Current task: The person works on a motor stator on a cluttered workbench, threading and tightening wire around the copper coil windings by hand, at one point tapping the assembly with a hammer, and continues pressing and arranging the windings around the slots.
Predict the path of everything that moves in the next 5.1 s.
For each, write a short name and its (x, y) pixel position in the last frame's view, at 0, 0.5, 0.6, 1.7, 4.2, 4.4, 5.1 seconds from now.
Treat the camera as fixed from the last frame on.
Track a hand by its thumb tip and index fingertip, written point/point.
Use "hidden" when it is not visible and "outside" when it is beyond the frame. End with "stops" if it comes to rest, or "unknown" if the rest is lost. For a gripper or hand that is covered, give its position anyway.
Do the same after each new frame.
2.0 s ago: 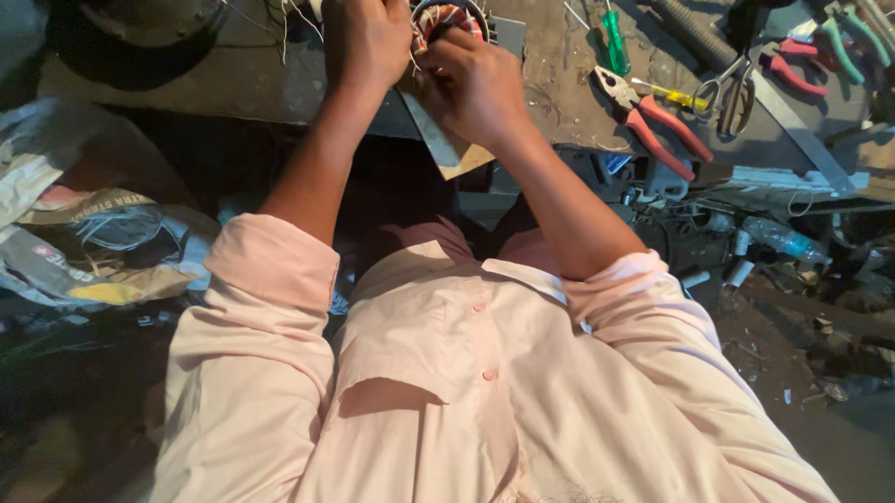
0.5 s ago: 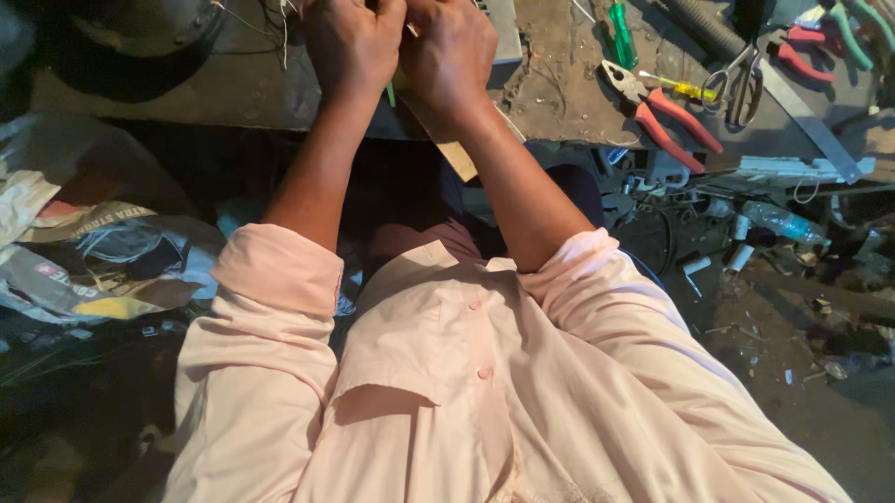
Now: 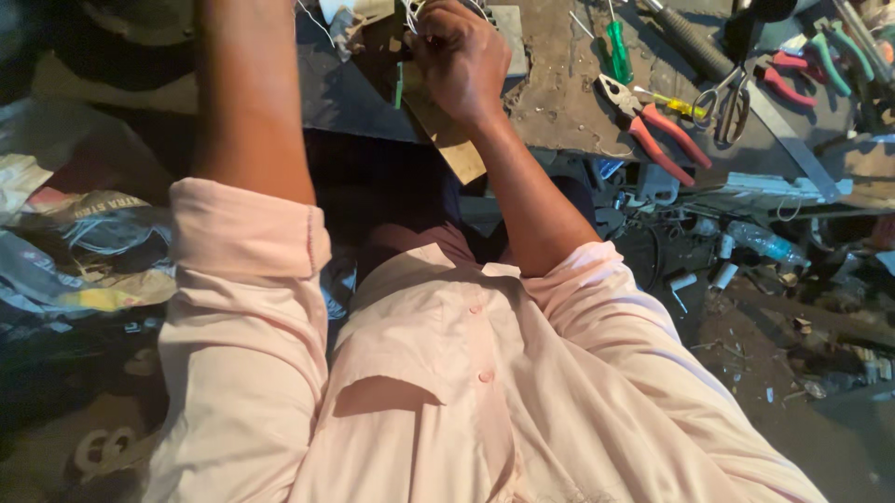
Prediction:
motor stator with copper windings: (447, 35) (439, 41) (437, 39) (450, 63) (450, 58) (445, 53) (436, 62)
white binding string: (410, 17) (379, 25) (394, 20) (420, 17) (389, 22) stops
right hand: (413, 35)/(422, 33) (413, 41)/(417, 34) (412, 40)/(419, 35) outside/(435, 6) (470, 21)/(468, 22) (460, 2)/(454, 1) (401, 68)/(398, 55)

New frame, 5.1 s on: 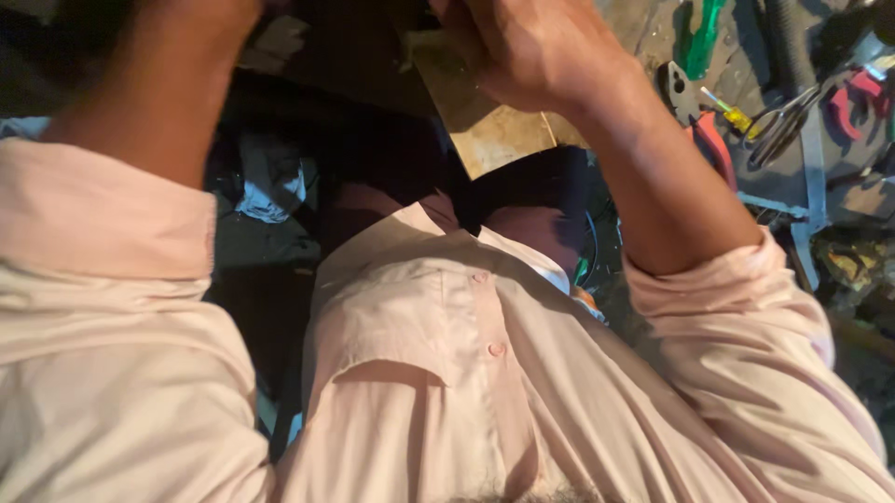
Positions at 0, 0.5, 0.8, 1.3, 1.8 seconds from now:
motor stator with copper windings: (498, 23) (488, 29) (491, 21) (480, 29) (470, 31)
right hand: (452, 24)/(451, 2) outside outside (514, 18)/(502, 14) (489, 3)/outside

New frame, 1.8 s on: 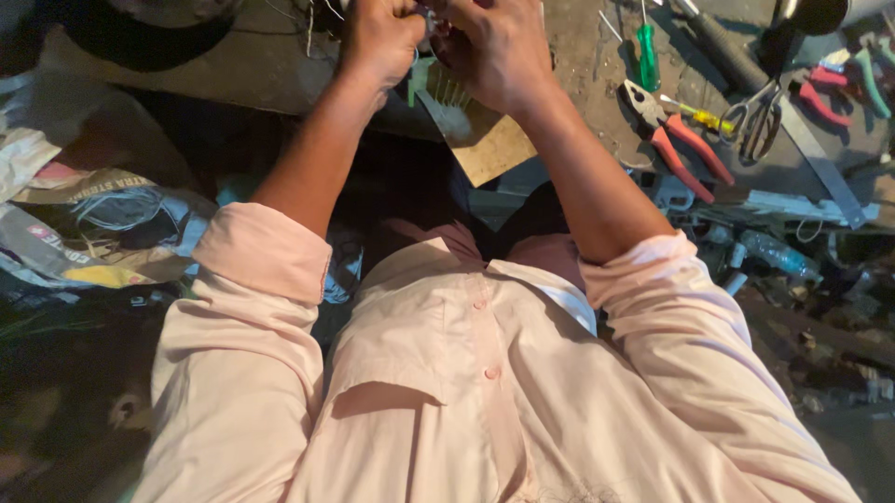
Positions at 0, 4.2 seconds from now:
motor stator with copper windings: (449, 61) (465, 52)
left hand: (430, 20)/(424, 30) (452, 4)/outside
right hand: (456, 37)/(440, 2) (716, 112)/(777, 95)

